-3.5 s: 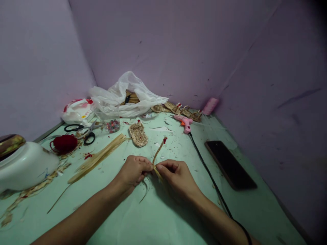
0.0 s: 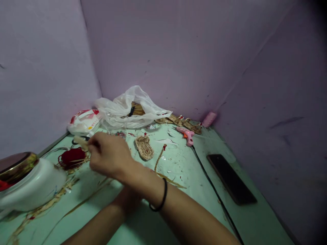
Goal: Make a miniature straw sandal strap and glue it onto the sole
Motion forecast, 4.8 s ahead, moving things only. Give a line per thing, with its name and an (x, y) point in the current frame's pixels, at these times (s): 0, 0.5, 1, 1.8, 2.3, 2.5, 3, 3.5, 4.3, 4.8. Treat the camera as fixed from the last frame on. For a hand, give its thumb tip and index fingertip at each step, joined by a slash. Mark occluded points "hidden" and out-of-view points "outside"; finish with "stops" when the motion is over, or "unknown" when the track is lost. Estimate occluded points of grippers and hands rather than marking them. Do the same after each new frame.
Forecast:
braided straw strap with red tie: (159, 164) (159, 167) (153, 170) (104, 127) (114, 130) (122, 132) (160, 165) (162, 167) (163, 169) (167, 175)
wide flat straw strip: (84, 144) (179, 169) (157, 154) (148, 152) (149, 164) (144, 170) (219, 207) (170, 211) (175, 219) (163, 226)
right hand: (91, 148)/(88, 146) (175, 134)/(177, 139) (155, 132)/(154, 134) (190, 138)/(179, 138) (177, 161)/(178, 162) (175, 170)/(171, 168) (203, 153)/(206, 149) (163, 182)/(163, 184) (160, 184)/(160, 184) (160, 185)/(161, 188)

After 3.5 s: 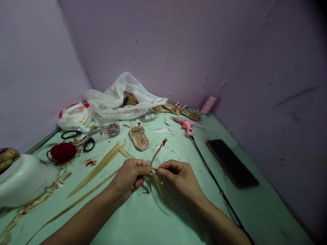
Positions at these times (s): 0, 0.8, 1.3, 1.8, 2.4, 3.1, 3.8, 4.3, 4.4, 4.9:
braided straw strap with red tie: (155, 156) (157, 157) (161, 163) (156, 159) (154, 159) (158, 162) (151, 164) (152, 165) (156, 158) (157, 157)
wide flat straw strip: (166, 199) (171, 205) (159, 213) (145, 213) (140, 215) (131, 216) (132, 225) (124, 227) (120, 228) (113, 210)
left hand: (153, 168)/(149, 173) (155, 170)/(150, 174) (152, 173)/(152, 180) (154, 170)/(153, 175) (153, 175)/(150, 179) (150, 175)/(145, 185) (154, 164)/(151, 169) (153, 156)/(153, 167) (156, 166)/(156, 172) (156, 174)/(157, 180)
right hand: (157, 171)/(157, 173) (154, 173)/(155, 172) (154, 174)/(155, 177) (150, 172)/(157, 168) (149, 174)/(156, 177) (152, 175)/(155, 176) (147, 182)/(153, 188) (152, 175)/(156, 178) (154, 170)/(157, 174) (156, 171)/(156, 172)

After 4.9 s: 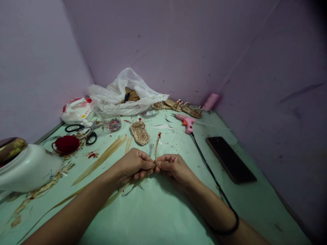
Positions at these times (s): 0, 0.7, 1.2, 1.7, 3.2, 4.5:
braided straw strap with red tie: (156, 150) (160, 149) (158, 149) (156, 149) hidden (162, 147)
wide flat straw strip: (113, 197) (111, 207) (113, 211) (132, 209) hidden (137, 204)
long thin straw strip: (65, 200) (65, 200) (65, 200) (65, 200) (111, 153) (151, 185)
left hand: (155, 167)/(155, 172) (158, 164)/(159, 170) (156, 162)/(157, 169) (155, 159)/(149, 163) unknown
right hand: (155, 164)/(155, 165) (157, 162)/(159, 162) (161, 161)/(161, 167) (159, 174)/(153, 174) (116, 141)/(119, 143) (160, 164)/(163, 158)

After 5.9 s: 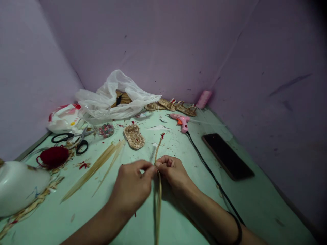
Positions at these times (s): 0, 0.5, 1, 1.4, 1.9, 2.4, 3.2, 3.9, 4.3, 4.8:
braided straw strap with red tie: (157, 152) (150, 156) (153, 156) (153, 154) (150, 152) (152, 152) (154, 151) (151, 151) (150, 151) (146, 155)
long thin straw strip: (158, 208) (165, 209) (164, 207) (165, 209) (163, 208) (156, 209) hidden hidden hidden hidden
left hand: (156, 171)/(155, 175) (152, 175)/(151, 180) (153, 172)/(151, 176) (155, 172)/(154, 177) (154, 168)/(150, 172) (155, 171)/(151, 175) (147, 173)/(152, 178) (151, 169)/(150, 178) (151, 168)/(154, 171) (150, 172)/(149, 178)
right hand: (154, 165)/(157, 167) (150, 172)/(154, 174) (156, 173)/(154, 172) (156, 174)/(156, 175) (151, 170)/(155, 165) (149, 171)/(157, 170) (153, 172)/(156, 171) (152, 165)/(156, 167) (152, 165)/(156, 166) (148, 170)/(151, 173)

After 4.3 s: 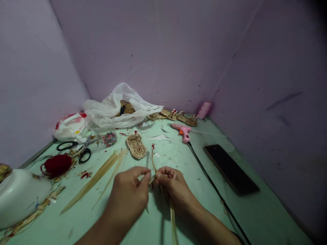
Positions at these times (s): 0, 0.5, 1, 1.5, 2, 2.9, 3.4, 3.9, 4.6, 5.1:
braided straw strap with red tie: (153, 161) (148, 165) (151, 164) (156, 166) (168, 172) (159, 167) (159, 165) (155, 166) (151, 169) (153, 167)
left hand: (154, 179)/(156, 183) (152, 184)/(151, 190) (150, 182)/(149, 187) (152, 178)/(149, 183) (159, 187)/(156, 196) (159, 180)/(158, 188) (155, 181)/(153, 189) (157, 179)/(159, 181) (156, 187)/(155, 192) (156, 182)/(155, 187)
right hand: (154, 176)/(158, 178) (150, 181)/(153, 185) (157, 181)/(159, 187) (155, 203)/(146, 191) (172, 158)/(170, 163) (160, 182)/(162, 187) (160, 176)/(161, 181) (156, 177)/(159, 183) (153, 181)/(156, 185) (158, 179)/(159, 187)

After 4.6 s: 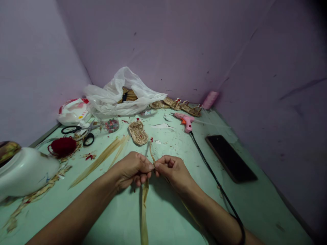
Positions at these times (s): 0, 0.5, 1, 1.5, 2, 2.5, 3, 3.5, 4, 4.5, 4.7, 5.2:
braided straw strap with red tie: (152, 154) (155, 153) (153, 153) (158, 153) (158, 152) (159, 152) (152, 152) (150, 153) (152, 150) (154, 151) (154, 151) (157, 149)
left hand: (156, 170)/(155, 174) (157, 166)/(155, 170) (156, 163)/(153, 166) (159, 166)/(155, 171) (157, 165)/(151, 172) (157, 186)/(161, 185) (157, 165)/(157, 170) (158, 168)/(155, 175) (157, 167)/(153, 172) (156, 167)/(153, 173) (155, 166)/(154, 173) (155, 160)/(152, 166)
right hand: (153, 165)/(157, 168) (158, 163)/(159, 170) (157, 176)/(151, 176) (158, 164)/(158, 168) (159, 165)/(161, 169) (160, 161)/(162, 165) (155, 163)/(158, 169) (155, 166)/(157, 171) (155, 169)/(158, 167) (156, 169)/(158, 168) (160, 167)/(161, 172) (158, 177)/(151, 173)

